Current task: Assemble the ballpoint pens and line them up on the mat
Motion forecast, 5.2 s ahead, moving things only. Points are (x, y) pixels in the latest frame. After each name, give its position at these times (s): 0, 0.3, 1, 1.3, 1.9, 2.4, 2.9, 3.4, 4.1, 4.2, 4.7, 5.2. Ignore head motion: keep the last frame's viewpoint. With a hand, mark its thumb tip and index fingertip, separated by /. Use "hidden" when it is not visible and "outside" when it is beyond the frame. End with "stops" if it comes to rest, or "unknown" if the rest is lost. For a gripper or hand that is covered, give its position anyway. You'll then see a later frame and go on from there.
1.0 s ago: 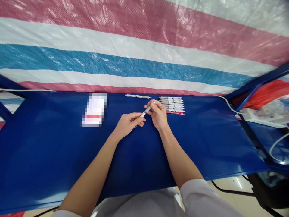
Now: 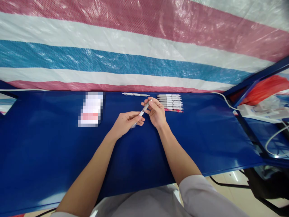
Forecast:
right hand: (149, 101)/(149, 99) (149, 102)/(150, 103) (150, 102)/(149, 100) (151, 103)/(151, 103) (150, 101)/(150, 101) (149, 102)/(151, 104) (151, 103)/(149, 102) (149, 101)/(152, 105) (151, 103)/(152, 102) (150, 103)/(153, 103) (150, 102)/(151, 101) (149, 104)/(150, 104)

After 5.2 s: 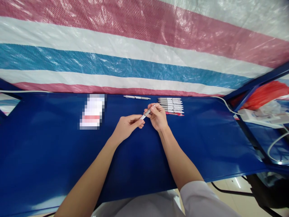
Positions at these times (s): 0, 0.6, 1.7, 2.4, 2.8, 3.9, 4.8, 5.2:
white ballpoint pen with grey grip: (144, 117) (143, 119) (143, 119) (144, 121) (144, 117) (129, 102) (154, 110) (153, 109)
left hand: (144, 120)/(145, 118) (144, 120)/(147, 123) (144, 121)/(147, 126) (145, 122)/(147, 127) (144, 120)/(146, 121) (136, 102)/(134, 102) (132, 113)/(132, 106) (134, 115)/(134, 105)
right hand: (151, 107)/(152, 107) (150, 107)/(149, 106) (149, 107)/(148, 106) (150, 107)/(149, 107) (150, 106)/(150, 106) (147, 107)/(147, 104) (168, 99)/(165, 100) (173, 104)/(166, 110)

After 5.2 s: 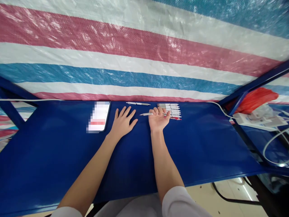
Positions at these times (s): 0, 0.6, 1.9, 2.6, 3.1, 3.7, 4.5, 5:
white ballpoint pen with grey grip: (152, 114) (152, 112) (152, 112) (153, 112) (152, 112) (152, 111) (152, 116) (147, 121)
right hand: (170, 109)/(164, 114) (169, 108)/(164, 112) (168, 108)/(165, 114) (169, 108)/(165, 114) (169, 108)/(165, 114) (172, 109)/(165, 113) (172, 109)/(161, 115) (149, 126)/(144, 119)

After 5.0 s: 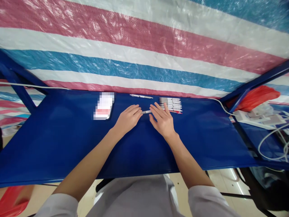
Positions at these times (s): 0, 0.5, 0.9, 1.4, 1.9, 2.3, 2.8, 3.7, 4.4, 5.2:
white ballpoint pen with grey grip: (149, 112) (151, 115) (164, 115) (169, 114) (170, 112) (171, 112) stops
white ballpoint pen with grey grip: (141, 96) (141, 96) (141, 96) (141, 96) (141, 96) (141, 96) (141, 96) (143, 96) (142, 100) (146, 111)
right hand: (151, 115)/(147, 109) (150, 117)/(145, 115) (164, 116)/(160, 114) (168, 115)/(164, 114) (170, 113)/(166, 112) (169, 112)/(163, 111) (151, 113)/(147, 109) (142, 112)/(141, 107) (145, 110)/(142, 106) (154, 101)/(154, 100)

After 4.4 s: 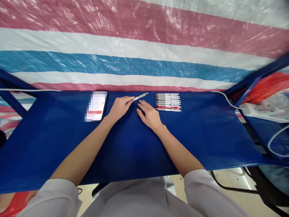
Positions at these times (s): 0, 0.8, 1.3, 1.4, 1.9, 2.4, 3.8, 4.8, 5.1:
white ballpoint pen with grey grip: (136, 98) (140, 112) stops
left hand: (133, 101)/(136, 98) (142, 116)/(143, 115) (141, 116)/(143, 117) (142, 116)/(143, 117) (142, 116)/(144, 114) stops
right hand: (138, 110)/(136, 105) (147, 100)/(147, 98) (146, 100)/(148, 101) (146, 100)/(148, 102) (147, 100)/(150, 102) (145, 101)/(147, 102) (145, 101)/(146, 99) stops

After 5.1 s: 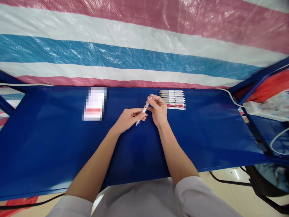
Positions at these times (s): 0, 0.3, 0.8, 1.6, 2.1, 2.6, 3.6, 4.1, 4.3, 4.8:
white ballpoint pen with grey grip: (144, 110) (143, 111) (144, 111) (145, 111) (144, 111) (144, 112) (143, 110) (144, 111) (143, 111) (140, 117)

